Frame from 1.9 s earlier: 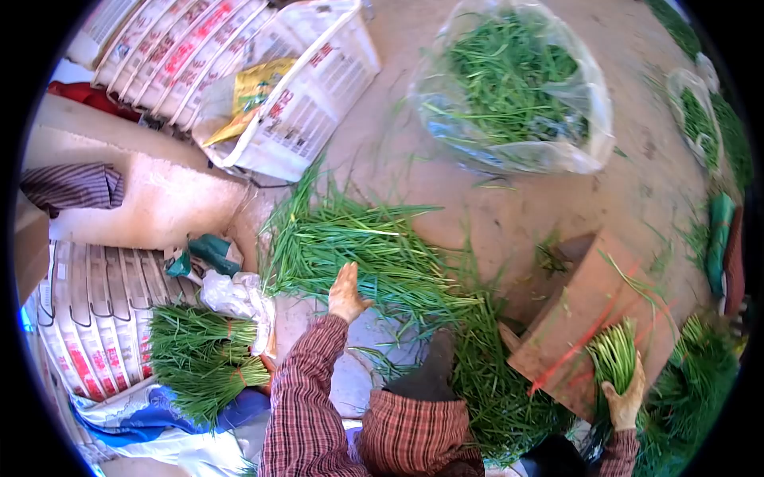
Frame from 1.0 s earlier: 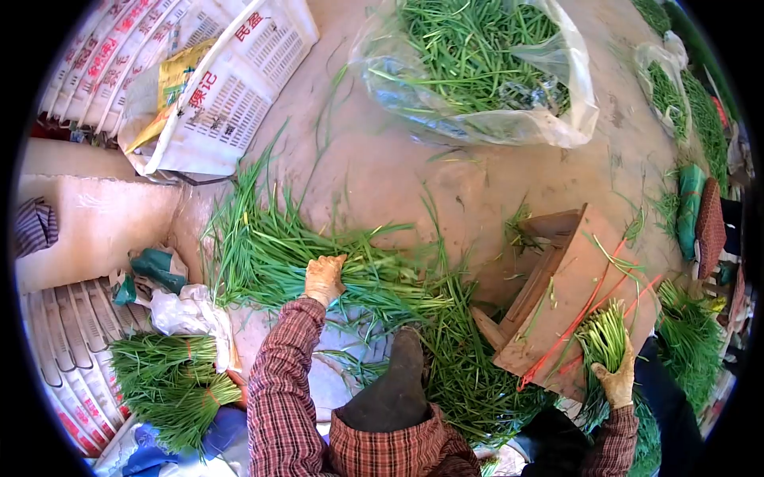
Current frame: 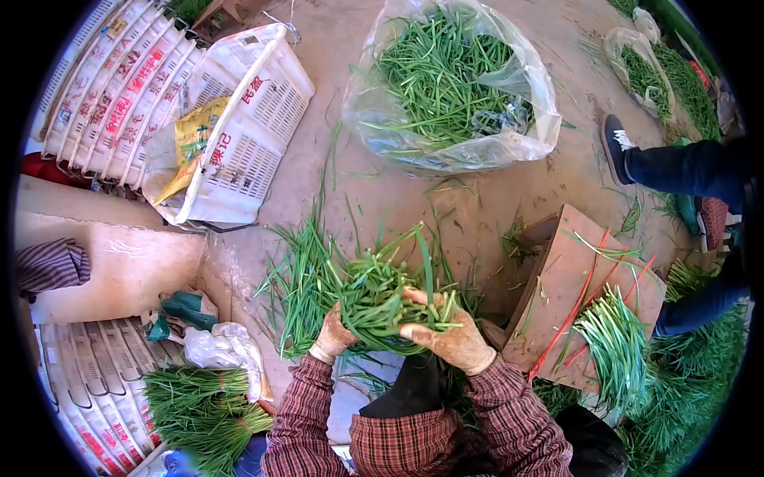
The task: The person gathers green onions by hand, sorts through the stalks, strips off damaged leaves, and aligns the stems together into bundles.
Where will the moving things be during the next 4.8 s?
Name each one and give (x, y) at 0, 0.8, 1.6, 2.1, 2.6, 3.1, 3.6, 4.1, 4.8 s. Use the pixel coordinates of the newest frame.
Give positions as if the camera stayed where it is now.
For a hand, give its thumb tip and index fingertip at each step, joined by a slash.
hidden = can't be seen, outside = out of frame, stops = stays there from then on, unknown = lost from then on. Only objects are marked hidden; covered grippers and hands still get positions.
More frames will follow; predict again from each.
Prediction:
bunch of green onions: (376, 298) (403, 299) (413, 312) (442, 336) (535, 382) (484, 358) (337, 360) outside outside
left hand: (372, 328)/(363, 300) (395, 351)/(385, 302) (332, 298)/(341, 282) (424, 333)/(431, 324) (410, 310)/(411, 300) (451, 429)/(425, 301) (279, 379)/(254, 295) outside/(231, 369) outside
right hand: (407, 331)/(409, 296) (399, 337)/(429, 283) (404, 339)/(410, 319) (438, 353)/(444, 328) (614, 409)/(624, 373) (515, 332)/(528, 291) outside/(340, 429) outside/(434, 450) outside

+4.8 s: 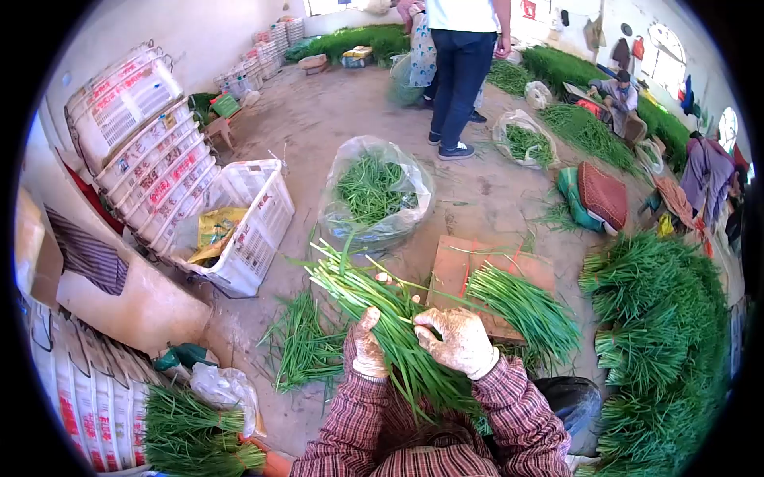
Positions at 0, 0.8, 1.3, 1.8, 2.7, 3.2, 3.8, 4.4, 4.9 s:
bunch of green onions: (394, 328) (450, 369) (481, 384) (503, 391) (515, 379) (503, 355) (431, 367) (377, 386) (363, 389)
left hand: (378, 311)/(384, 278) (406, 330)/(439, 296) (462, 375)/(501, 349) (486, 397)/(529, 369) (511, 397)/(505, 349) (516, 373)/(499, 326) (419, 357)/(427, 322) (343, 366)/(351, 357) (325, 370)/(349, 337)
right hand: (421, 333)/(421, 324) (576, 379)/(573, 373) (508, 342)/(503, 334) (538, 317)/(537, 303) (518, 345)/(528, 320) (496, 324)/(510, 280) (440, 391)/(447, 334) (394, 394)/(398, 365) (378, 403)/(374, 383)

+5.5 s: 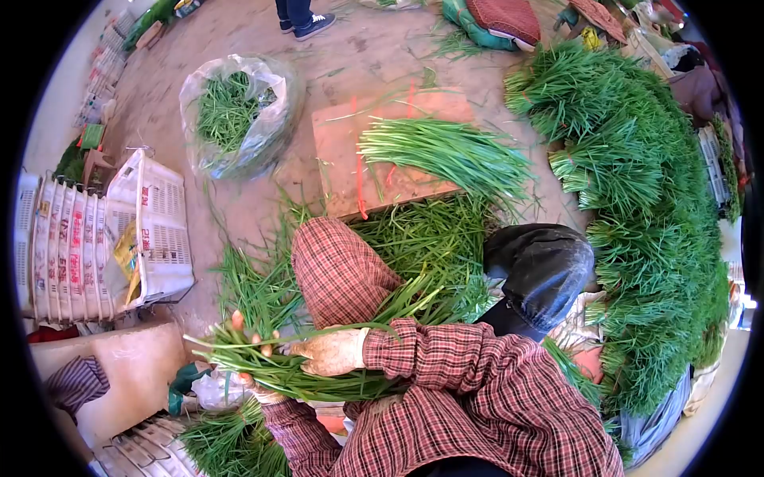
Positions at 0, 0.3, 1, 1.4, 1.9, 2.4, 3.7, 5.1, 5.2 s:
bunch of green onions: (304, 370) (315, 371) (339, 361) (340, 360) (333, 348) (304, 352) (311, 329) (452, 277) (449, 273)
left hand: (243, 378)/(235, 322) (234, 378)/(228, 337) (229, 369)/(238, 361) (228, 371)/(235, 358) (227, 366)/(223, 346) (196, 377)/(189, 348) (262, 322)/(262, 286) (447, 259)/(439, 259) (443, 254)/(436, 259)
right hand: (303, 369)/(290, 353) (339, 347)/(321, 315) (423, 294)/(415, 281) (425, 295)/(414, 276) (442, 278)/(434, 264) (613, 203)/(597, 186) (276, 254)/(274, 238) (444, 287)/(459, 262) (444, 278)/(453, 262)

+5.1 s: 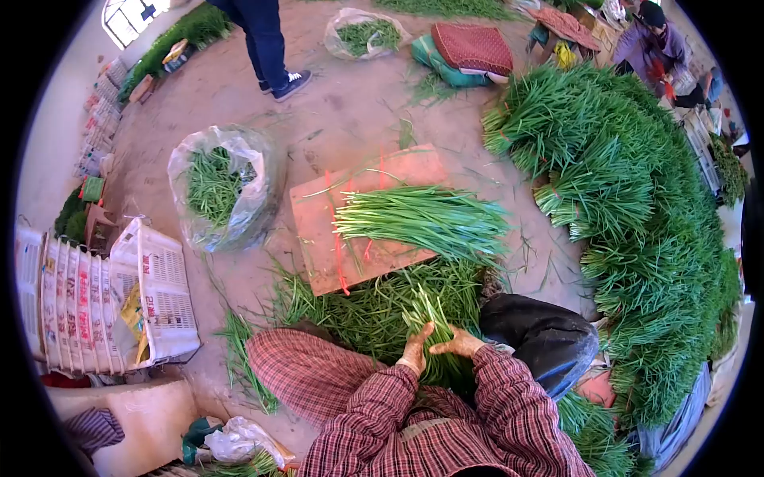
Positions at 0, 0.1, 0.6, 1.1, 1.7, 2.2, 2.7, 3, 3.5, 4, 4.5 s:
bunch of green onions: (438, 340) (436, 335) (423, 320) (420, 332) (417, 329) (394, 331) (360, 337) (334, 376) (348, 385) (341, 403) (347, 404)
left hand: (430, 324)/(425, 322) (427, 319)/(423, 321) (402, 292)/(402, 296) (411, 305)/(402, 294) (402, 291)/(402, 290) (392, 351)/(382, 290) (378, 386)/(373, 341) (336, 432)/(352, 386) (335, 451)/(353, 427) (349, 464)/(353, 430) (361, 465)/(355, 429)
right hand: (429, 352)/(446, 323) (429, 342)/(440, 322) (412, 293)/(412, 292) (416, 319)/(419, 309) (400, 317)/(421, 296) (380, 312)/(382, 278) (368, 312)/(366, 281) (381, 309)/(377, 251) (392, 265)/(384, 268) (377, 385)/(374, 344) (351, 409)/(353, 355)

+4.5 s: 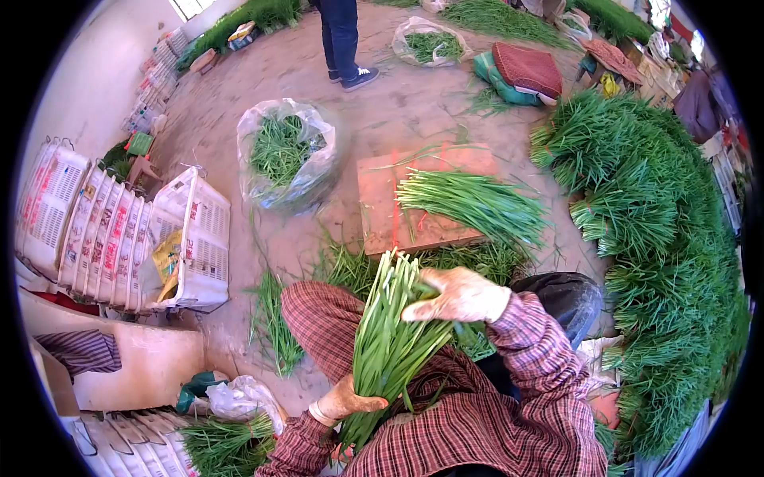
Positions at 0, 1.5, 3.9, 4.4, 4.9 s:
left hand: (387, 406)/(388, 370) (386, 389)/(373, 355) unknown
right hand: (408, 316)/(412, 279) (488, 240)/(477, 237) unknown

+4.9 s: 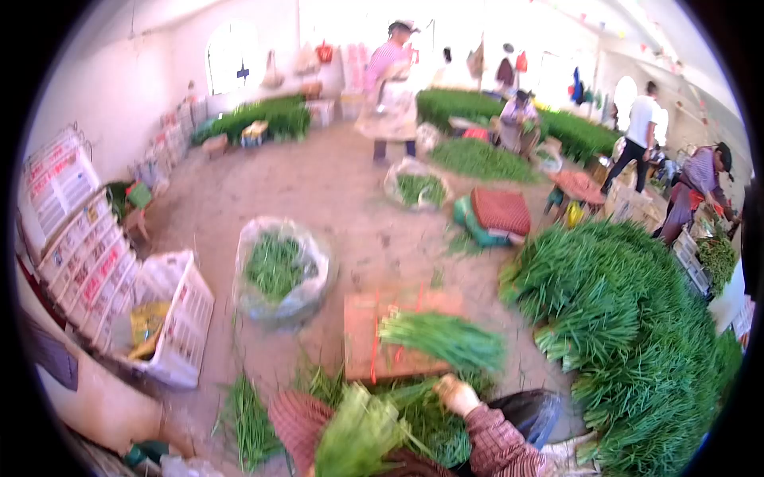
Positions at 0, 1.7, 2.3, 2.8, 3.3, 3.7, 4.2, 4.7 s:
bunch of green onions: (358, 439) hidden hidden (374, 421) (363, 413) (375, 418) (378, 429) (373, 432)

